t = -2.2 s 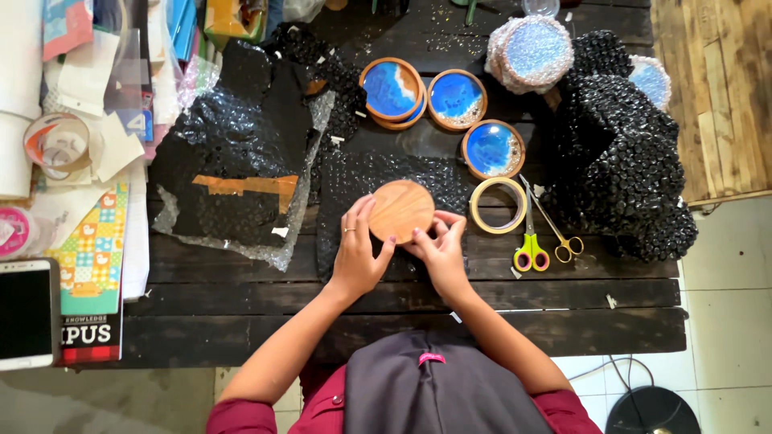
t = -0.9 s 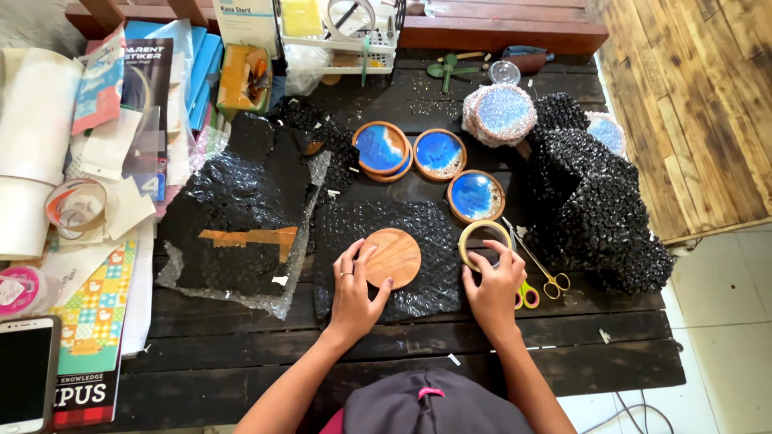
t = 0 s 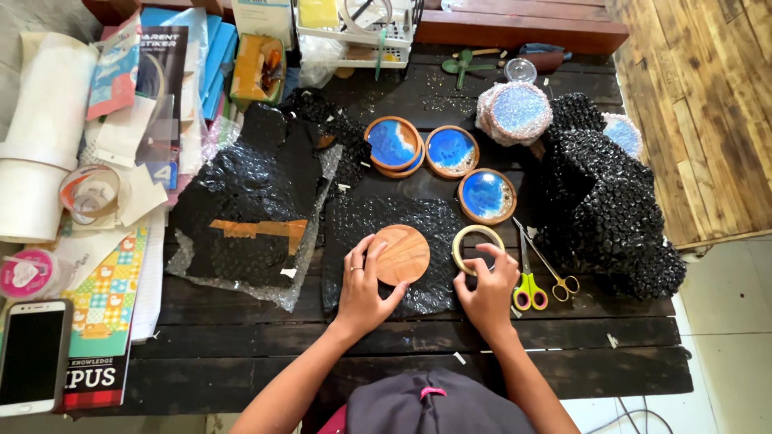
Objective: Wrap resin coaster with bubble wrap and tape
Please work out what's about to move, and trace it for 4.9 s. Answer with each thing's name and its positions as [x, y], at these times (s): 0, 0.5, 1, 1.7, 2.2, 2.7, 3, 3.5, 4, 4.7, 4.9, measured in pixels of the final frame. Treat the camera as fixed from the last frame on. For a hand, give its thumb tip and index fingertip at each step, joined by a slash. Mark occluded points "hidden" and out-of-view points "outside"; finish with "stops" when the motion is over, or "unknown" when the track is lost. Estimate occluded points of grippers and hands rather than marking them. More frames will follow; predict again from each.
cream masking tape roll: [478, 250] [477, 249] [478, 249] [478, 248] [478, 248] [477, 250] [483, 234] [488, 234] [489, 256] stops
right hand: [464, 273]/[467, 267] [461, 266]/[471, 248] [434, 259]/[431, 247] [417, 268]/[417, 250] [433, 267]/[438, 240] [455, 265]/[459, 249] [471, 258]/[469, 240] [485, 257]/[480, 240] [458, 265]/[464, 240] [444, 263]/[474, 213] [465, 276]/[479, 252]

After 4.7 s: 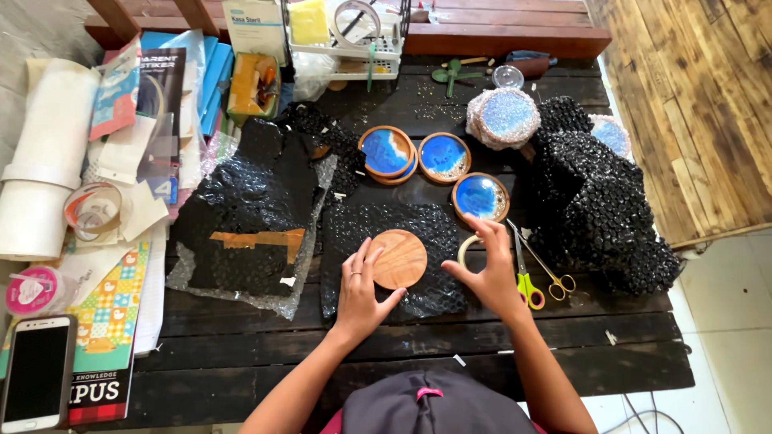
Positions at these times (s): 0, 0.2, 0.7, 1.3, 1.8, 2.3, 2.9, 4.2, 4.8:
cream masking tape roll: [484, 258] [483, 258] [502, 265] stops
left hand: [403, 291]/[382, 250] [404, 291]/[381, 250] [402, 293]/[385, 253] [399, 290]/[384, 253] [399, 289]/[385, 253] [400, 290]/[383, 251] [400, 292]/[378, 247] [405, 288]/[401, 262] [404, 288]/[400, 263]
right hand: [439, 265]/[466, 214] [462, 277]/[474, 253] [477, 284]/[485, 269] [439, 239]/[445, 220] [440, 224]/[447, 213] [415, 251]/[413, 243] [404, 267]/[402, 258] [428, 301]/[426, 274] [447, 299]/[451, 278]

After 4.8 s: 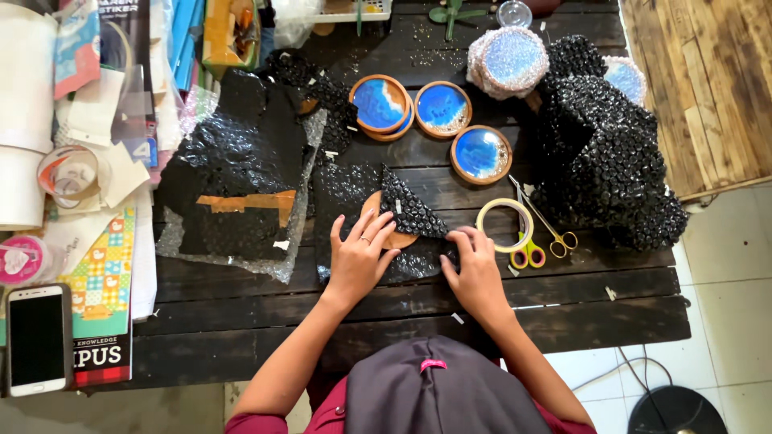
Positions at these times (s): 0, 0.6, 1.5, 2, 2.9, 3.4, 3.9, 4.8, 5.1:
left hand: [399, 249]/[395, 224] [398, 247]/[394, 224] [396, 247]/[401, 218] [388, 254]/[398, 222] [379, 253]/[397, 218] [380, 254]/[394, 221] [378, 255]/[393, 223] [385, 254]/[393, 216] [385, 253]/[391, 224]
right hand: [444, 259]/[448, 237] [447, 261]/[463, 259] [453, 243]/[460, 220] [451, 243]/[453, 237] [444, 256]/[453, 229] [440, 247]/[479, 197] [481, 226]/[537, 208] [449, 244]/[451, 235] [448, 250]/[450, 239]

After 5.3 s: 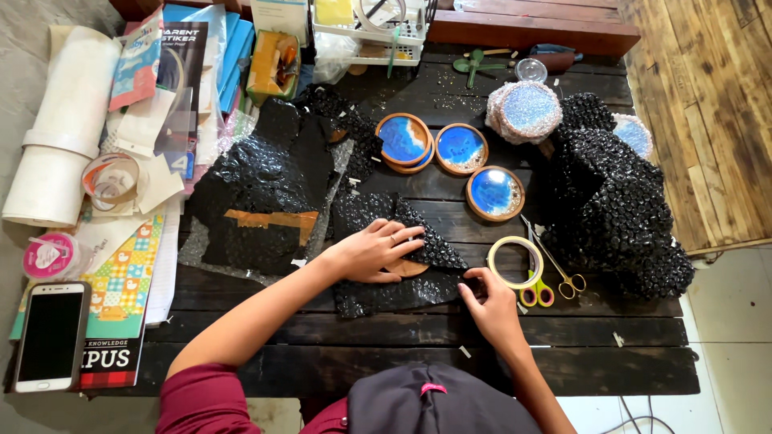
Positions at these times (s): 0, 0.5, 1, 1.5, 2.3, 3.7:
round wooden resin coaster: [404, 256] [404, 257] [403, 258] [403, 258] [397, 261] [388, 257]
small square black bubble wrap sheet: [397, 254] [396, 254] [395, 256] [395, 255] [382, 254] [381, 253]
left hand: [397, 280]/[420, 244] [396, 279]/[418, 242] [400, 284]/[411, 242] [399, 283]/[407, 249] [399, 284]/[403, 252] [394, 275]/[393, 247]
right hand: [462, 287]/[465, 276] [464, 287]/[465, 272] [464, 294]/[466, 279] [478, 280]/[469, 276] [416, 241]/[405, 241] [428, 238]/[418, 235]

